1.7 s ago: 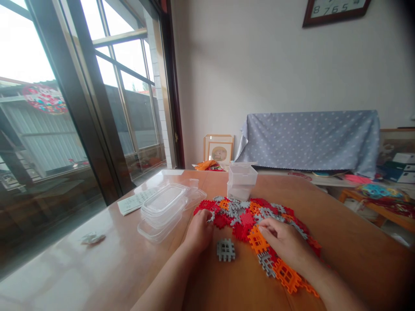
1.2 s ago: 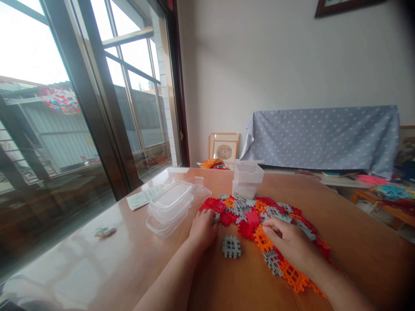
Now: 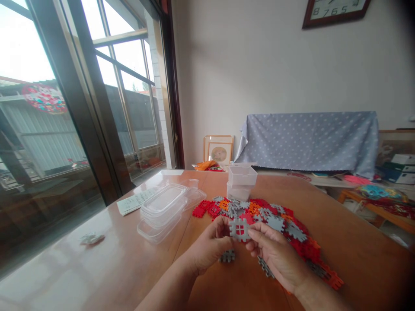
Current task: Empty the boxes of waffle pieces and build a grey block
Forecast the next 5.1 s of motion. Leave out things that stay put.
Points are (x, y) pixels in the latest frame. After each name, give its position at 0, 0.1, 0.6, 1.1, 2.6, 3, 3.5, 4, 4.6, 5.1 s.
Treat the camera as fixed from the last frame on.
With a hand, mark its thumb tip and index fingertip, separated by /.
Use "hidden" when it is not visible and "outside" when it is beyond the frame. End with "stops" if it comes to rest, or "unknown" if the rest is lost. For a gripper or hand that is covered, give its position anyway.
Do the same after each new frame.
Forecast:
grey waffle piece: (239, 230) (239, 236) (234, 228) (236, 227) (225, 247) (224, 248) (225, 247) stops
left hand: (240, 243)/(237, 229) (236, 233)/(234, 225) (235, 231)/(225, 228) (237, 234)/(226, 234) (220, 266)/(224, 245) (220, 266)/(224, 246) (226, 268)/(223, 240) (220, 228)/(220, 225) (234, 209)/(231, 203) (230, 213)/(232, 203)
right hand: (250, 230)/(248, 232) (250, 231)/(247, 235) (241, 237)/(245, 223) (239, 239)/(245, 221) (233, 257)/(230, 238) (234, 257)/(229, 243) (247, 242)/(241, 237) (259, 235)/(258, 242) (257, 232)/(257, 239) (260, 230)/(256, 231)

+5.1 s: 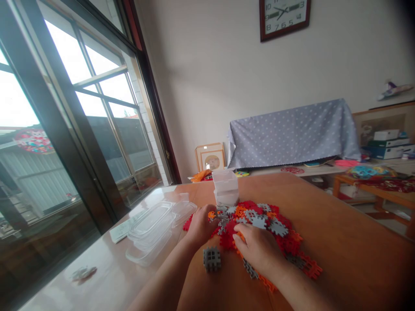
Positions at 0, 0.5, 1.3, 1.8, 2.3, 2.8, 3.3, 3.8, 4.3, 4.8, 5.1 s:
grey waffle piece: (215, 215) (207, 237) (211, 254) stops
left hand: (215, 221)/(216, 211) (205, 244)/(205, 231) (205, 267)/(207, 249) (208, 275)/(209, 250) (206, 275)/(207, 251) (204, 274)/(207, 255) (204, 278)/(208, 252) (207, 268)/(205, 244) (208, 240)/(207, 236) (211, 229)/(212, 225) (219, 220)/(220, 216)
right hand: (238, 234)/(236, 235) (236, 240)/(233, 239) (232, 245)/(230, 243) (234, 244)/(231, 244) (231, 255)/(230, 262) (226, 265)/(226, 273) (226, 268)/(227, 277) (232, 249)/(230, 256) (235, 260)/(231, 225) (252, 229)/(248, 213) (258, 225)/(257, 208)

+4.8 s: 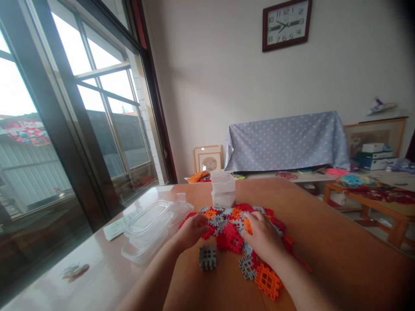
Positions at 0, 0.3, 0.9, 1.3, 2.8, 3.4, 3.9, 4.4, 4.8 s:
grey waffle piece: hidden hidden hidden (242, 210) (208, 251) stops
left hand: (208, 229)/(209, 225) (216, 220)/(217, 216) (248, 219)/(243, 214) (241, 209)/(240, 208) (203, 267)/(206, 246) (204, 269)/(207, 246) (204, 242)/(204, 232) (216, 223)/(215, 219) (212, 220)/(213, 216)
right hand: (248, 230)/(245, 214) (254, 227)/(253, 210) (251, 233)/(249, 222) (250, 227)/(250, 215) (231, 228)/(230, 232) (231, 228)/(229, 230) (246, 214)/(245, 218) stops

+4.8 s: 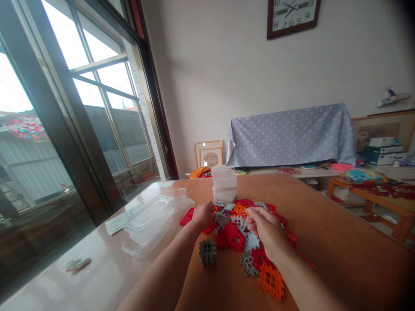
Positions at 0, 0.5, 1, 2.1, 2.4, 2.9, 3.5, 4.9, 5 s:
grey waffle piece: hidden (218, 211) (216, 209) (207, 249) stops
left hand: (213, 215)/(214, 212) (216, 225)/(218, 214) (214, 216)/(212, 206) (202, 262)/(204, 244) (205, 266)/(205, 242) (206, 269)/(206, 238) stops
right hand: (248, 209)/(247, 214) (247, 210)/(246, 215) (245, 212)/(245, 218) (241, 216)/(241, 221) (245, 215)/(244, 217) (237, 237)/(238, 217) (244, 225)/(243, 217) (254, 223)/(252, 212) (252, 219)/(251, 210)

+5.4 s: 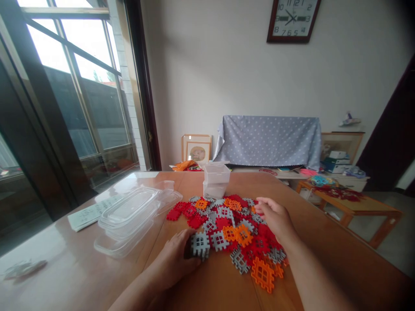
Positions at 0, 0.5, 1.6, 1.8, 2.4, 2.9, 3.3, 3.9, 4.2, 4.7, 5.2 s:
grey waffle piece: hidden hidden (250, 217) (241, 219) (238, 217) (204, 246) (204, 237) (208, 239) (203, 242) (200, 244) (199, 245)
left hand: (195, 262)/(197, 234) (195, 261)/(196, 233) (195, 263)/(196, 233) (195, 263)/(196, 234) (200, 248)/(195, 228) (201, 245)/(198, 240) (196, 239)/(189, 237) (182, 240)/(182, 234) (188, 258)/(191, 241) (191, 264)/(194, 241) (191, 262)/(193, 241)
right hand: (260, 203)/(256, 200) (247, 219)/(244, 206) (250, 212)/(249, 210) (242, 221)/(246, 220) (240, 210)/(235, 207) (212, 235)/(210, 234) (203, 248)/(208, 224) (213, 246)/(208, 228) (210, 250)/(203, 231) (211, 250)/(203, 235) (212, 247)/(206, 232)

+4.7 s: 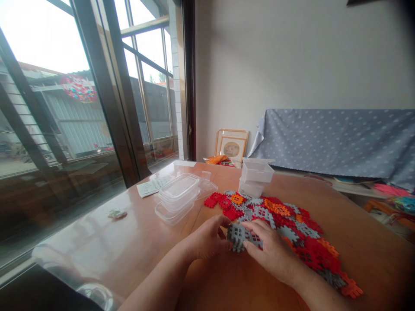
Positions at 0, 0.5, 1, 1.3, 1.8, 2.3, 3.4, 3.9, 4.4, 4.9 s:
stack of grey waffle pieces: (235, 241) (237, 240) (237, 240) (237, 240) (237, 238) (231, 236) (213, 226) stops
grey waffle piece: (239, 233) (238, 234) (238, 235) (237, 235) (238, 234) (232, 233) (214, 223) stops
left hand: (230, 247)/(232, 228) (230, 246)/(231, 229) (229, 243)/(232, 231) (229, 254)/(231, 225) (233, 257)/(233, 220) (227, 255)/(228, 220) (206, 239)/(212, 213) (201, 224)/(206, 210) (257, 246)/(259, 228) (259, 250)/(263, 231)
right hand: (250, 242)/(242, 226) (251, 240)/(244, 224) (251, 238)/(243, 227) (255, 243)/(252, 246) (253, 257)/(248, 259) (250, 260)/(243, 258) (229, 251)/(220, 246) (273, 217)/(273, 208) (301, 224)/(296, 214) (277, 228)/(265, 210)

